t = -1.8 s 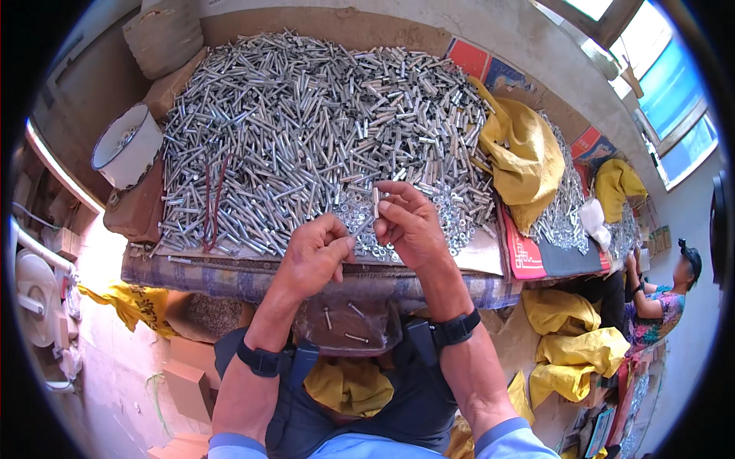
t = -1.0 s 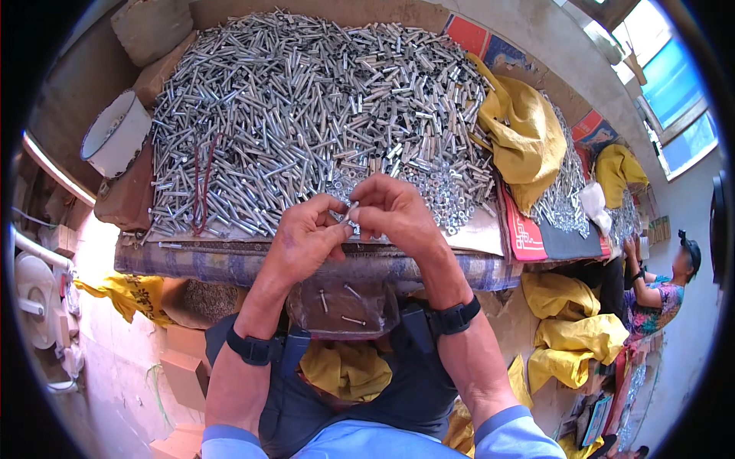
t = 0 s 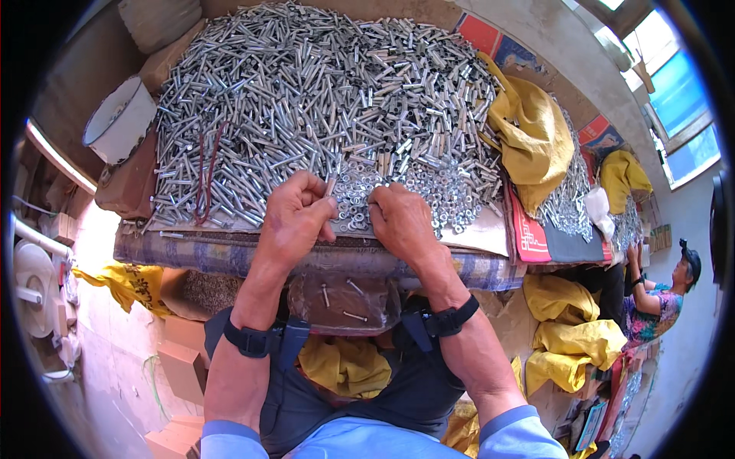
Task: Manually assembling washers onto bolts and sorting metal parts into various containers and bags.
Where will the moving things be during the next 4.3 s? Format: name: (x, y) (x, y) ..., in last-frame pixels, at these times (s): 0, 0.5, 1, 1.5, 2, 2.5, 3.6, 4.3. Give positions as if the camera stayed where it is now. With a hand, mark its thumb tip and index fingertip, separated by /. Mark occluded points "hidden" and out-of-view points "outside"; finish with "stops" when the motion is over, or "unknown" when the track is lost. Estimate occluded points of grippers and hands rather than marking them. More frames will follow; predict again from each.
silver bolt: (330, 189) (342, 199) (361, 209) (363, 203) (347, 199) (357, 210) hidden (333, 313)
short metal sleeve: (331, 186) (343, 197) hidden hidden hidden hidden hidden hidden
small metal washer: hidden (384, 192) (368, 198) (369, 198) hidden hidden hidden hidden
left hand: (333, 201)/(328, 198) (344, 211)/(342, 205) (362, 218)/(361, 212) (364, 210)/(363, 206) (350, 203)/(346, 204) (358, 217)/(354, 218) (355, 223)/(358, 215) (297, 207)/(284, 206)
right hand: (377, 205)/(379, 205) (386, 192)/(384, 194) (374, 190)/(369, 194) (377, 185)/(374, 192) (406, 215)/(407, 209) (390, 209)/(390, 203) (333, 194)/(331, 209) (394, 179)/(401, 167)

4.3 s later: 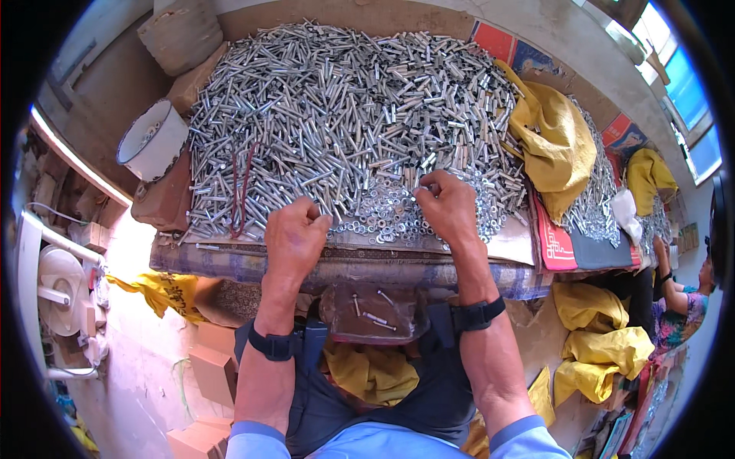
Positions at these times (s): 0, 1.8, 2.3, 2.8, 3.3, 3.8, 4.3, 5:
silver bolt: hidden (311, 198) (317, 200) (326, 200) (361, 223) (364, 214) (367, 214) (385, 220)
small metal washer: hidden hidden hidden hidden (405, 211) (370, 210) (370, 210) hidden
left hand: (328, 221)/(315, 220) (319, 205)/(318, 204) (322, 207)/(322, 207) (330, 204)/(330, 207) (365, 227)/(361, 233) (366, 218)/(362, 221) (371, 221)/(366, 225) (389, 230)/(383, 230)
right hand: (420, 192)/(427, 180) (377, 221)/(379, 209) (344, 231)/(359, 224) (402, 209)/(404, 207) (405, 210)/(411, 211) (410, 226)/(406, 219) (410, 213)/(412, 212) (407, 201)/(409, 211)

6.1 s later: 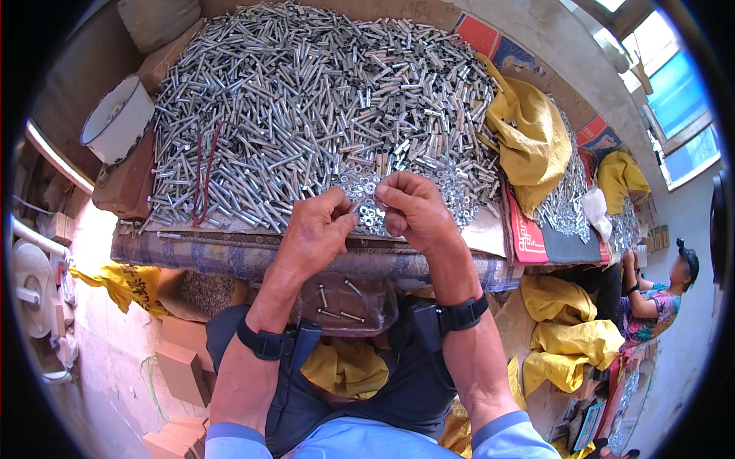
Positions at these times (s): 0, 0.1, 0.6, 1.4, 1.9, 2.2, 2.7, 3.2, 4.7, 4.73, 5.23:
silver bolt: (354, 208) (353, 208) (357, 207) (332, 196) (337, 203) (342, 205) (352, 219) (337, 220) hidden hidden (333, 321)
small metal nut: hidden hidden hidden hidden hidden (391, 205) (361, 211) (342, 212) hidden hidden hidden
silver bolt: hidden hidden hidden hidden hidden hidden hidden hidden (277, 167) (282, 167) (345, 188)
left hand: (355, 218)/(349, 218) (355, 219)/(349, 220) (357, 216)/(352, 218) (341, 200)/(338, 203) (344, 207)/(340, 213) (348, 213)/(343, 218) (352, 227)/(349, 229) (341, 234)/(344, 228) (276, 180)/(271, 184) (279, 180)/(274, 185) (332, 202)/(332, 206)
right hand: (379, 187)/(379, 194) (378, 186)/(378, 193) (368, 187)/(368, 192) (393, 191)/(394, 193) (399, 219)/(396, 214) (396, 207)/(395, 207) (367, 209)/(365, 206) (345, 213)/(349, 214) (395, 188)/(396, 177) (396, 188)/(396, 177) (388, 188)/(378, 181)

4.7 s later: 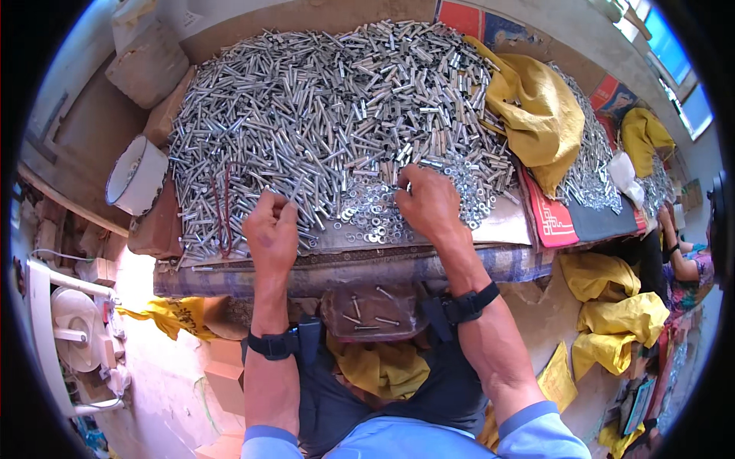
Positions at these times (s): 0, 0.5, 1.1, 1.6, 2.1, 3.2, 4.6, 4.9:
silver bolt: (293, 193) (353, 204) (354, 206) (357, 214) (358, 221) (361, 225) (362, 218) (361, 218)
short metal sleeve: hidden (381, 195) (376, 194) (372, 195) (358, 216) (363, 221) hidden hidden
small metal washer: hidden hidden hidden hidden (388, 207) (369, 208) (366, 210) (363, 214)
left hand: (292, 206)/(289, 211) (343, 218)/(343, 222) (346, 222)/(346, 224) (346, 227)/(348, 230) (359, 232)/(359, 230) (360, 234)/(360, 230) (362, 227)/(361, 226) (363, 225)/(363, 227)
right hand: (407, 193)/(406, 181) (394, 197)/(384, 191) (379, 203)/(372, 183) (374, 184)/(376, 179) (393, 212)/(400, 210) (375, 214)/(372, 204) (372, 207)/(366, 203) (366, 206)/(361, 206)

